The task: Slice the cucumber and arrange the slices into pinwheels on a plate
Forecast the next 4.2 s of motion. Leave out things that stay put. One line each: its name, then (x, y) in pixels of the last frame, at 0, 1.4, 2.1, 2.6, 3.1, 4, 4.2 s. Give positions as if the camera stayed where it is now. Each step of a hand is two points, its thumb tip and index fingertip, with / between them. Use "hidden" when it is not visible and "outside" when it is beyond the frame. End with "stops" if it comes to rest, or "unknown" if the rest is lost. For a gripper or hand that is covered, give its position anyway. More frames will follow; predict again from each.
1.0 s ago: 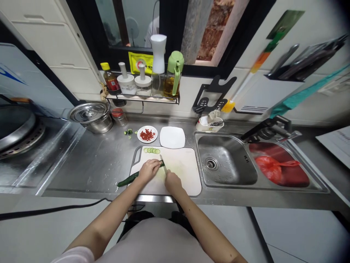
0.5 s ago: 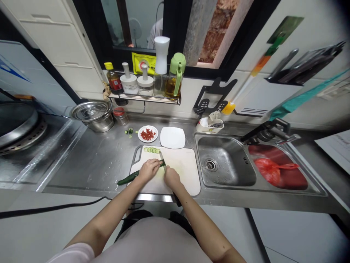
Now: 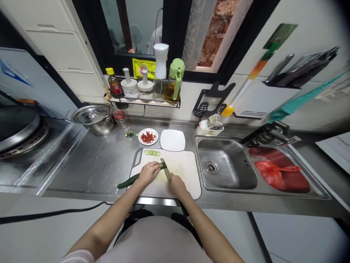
kitchen knife with black handle: (169, 177) (177, 174) (182, 177) stops
thin round cucumber slice: (164, 165) (164, 166) (165, 167) (160, 155) stops
left hand: (159, 168)/(163, 166) (159, 160)/(160, 158) (163, 165)/(164, 165) (156, 154)/(158, 153) (157, 153)/(159, 151) (159, 152)/(160, 153) (158, 150)/(158, 151)
right hand: (172, 180)/(170, 179) (178, 175)/(173, 169) (181, 179)/(175, 172) (184, 181)/(179, 173) stops

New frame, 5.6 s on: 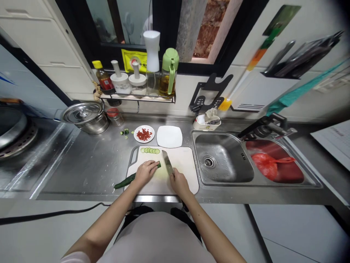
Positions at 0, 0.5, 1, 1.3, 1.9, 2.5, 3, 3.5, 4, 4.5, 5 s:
kitchen knife with black handle: (172, 173) (166, 173) (166, 173) (164, 171) (165, 175) (165, 177) (164, 175) stops
right hand: (173, 174)/(171, 172) (168, 175)/(166, 174) (167, 175)/(166, 174) (166, 174)/(165, 172) (169, 180)/(166, 176) (169, 182)/(166, 178) (168, 181)/(165, 177) stops

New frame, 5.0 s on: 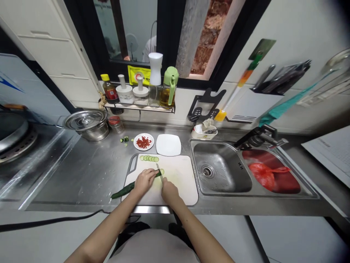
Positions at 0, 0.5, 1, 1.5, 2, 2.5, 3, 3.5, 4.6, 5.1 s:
kitchen knife with black handle: (163, 181) (164, 185) (164, 184) (170, 192) (177, 192) (177, 190) stops
thin round cucumber slice: (162, 172) (162, 172) (162, 172) (162, 172) (161, 172) (162, 171) (163, 168) (158, 160) stops
left hand: (155, 174)/(159, 172) (155, 174)/(159, 172) (155, 175)/(159, 173) (155, 174)/(158, 172) (161, 173)/(161, 168) (161, 171)/(161, 169) (160, 166)/(163, 166) (154, 158)/(155, 155) (155, 155)/(156, 155) (154, 170)/(156, 170)
right hand: (166, 188)/(163, 183) (168, 193)/(165, 187) (167, 190)/(164, 185) (174, 197)/(172, 193) (179, 193)/(177, 191) (179, 193)/(176, 190) stops

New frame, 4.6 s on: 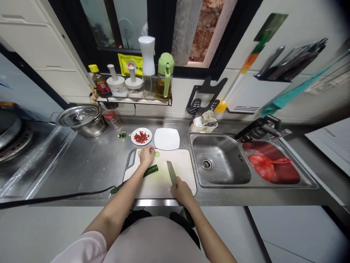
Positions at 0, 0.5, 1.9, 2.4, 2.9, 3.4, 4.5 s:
kitchen knife with black handle: (174, 183) (174, 182) (162, 177) stops
left hand: (153, 150)/(154, 150) (153, 165)/(154, 164) (155, 169)/(157, 168) stops
right hand: (177, 185)/(175, 183) (177, 184)/(175, 182) (165, 181)/(163, 177) stops

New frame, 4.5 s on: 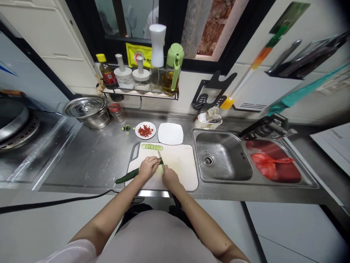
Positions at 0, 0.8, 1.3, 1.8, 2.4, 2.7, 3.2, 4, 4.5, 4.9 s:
kitchen knife with black handle: (164, 168) (164, 168) (164, 167) (164, 171) (165, 171) (168, 174) (173, 171) (178, 174) (180, 176) (181, 176)
thin round cucumber slice: hidden hidden hidden hidden (162, 162) (164, 161) (165, 162) (165, 162) (163, 150) (163, 149)
left hand: (159, 162)/(161, 162) (159, 162)/(161, 162) (159, 162)/(161, 162) (159, 162)/(161, 162) (159, 162)/(161, 162) (159, 162)/(161, 162) (157, 157)/(158, 154) (164, 160)/(164, 160) (161, 150)/(160, 149) (161, 148)/(161, 148)
right hand: (167, 174)/(164, 170) (166, 174)/(164, 170) (165, 174)/(164, 170) (166, 177)/(165, 173) (168, 177)/(166, 173) (171, 178)/(169, 175) (176, 174)/(173, 171) (175, 174)/(173, 168) (181, 178)/(178, 172) (182, 178)/(179, 172)

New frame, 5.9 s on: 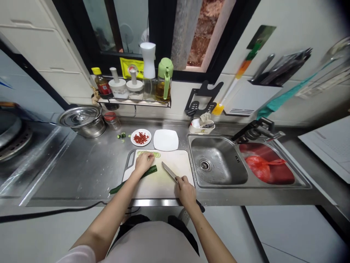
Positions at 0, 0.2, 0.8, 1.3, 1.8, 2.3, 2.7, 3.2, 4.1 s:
kitchen knife with black handle: (177, 180) (178, 179) (178, 175) (176, 175) (177, 175) (176, 176) (177, 175) (177, 176) (166, 180)
long dark green cucumber: (134, 178) (133, 179) (128, 172) (115, 162) (116, 163) stops
thin round cucumber slice: (158, 155) (158, 155) (158, 155) (158, 155) (158, 155) (158, 155) (158, 154) (159, 155) (149, 167)
left hand: (153, 158)/(154, 157) (152, 173)/(151, 167) (137, 170)/(139, 162) (124, 158)/(121, 152) (125, 159)/(122, 153) (127, 156)/(121, 149) (155, 155)/(157, 153) (157, 154)/(159, 155) (145, 166)/(145, 164)
right hand: (179, 183)/(176, 179) (180, 181)/(177, 178) (179, 177)/(178, 176) (179, 177)/(177, 176) (178, 177)/(177, 176) (178, 178)/(176, 176) (179, 178)/(176, 176) (179, 178)/(177, 175) (170, 183)/(167, 182)

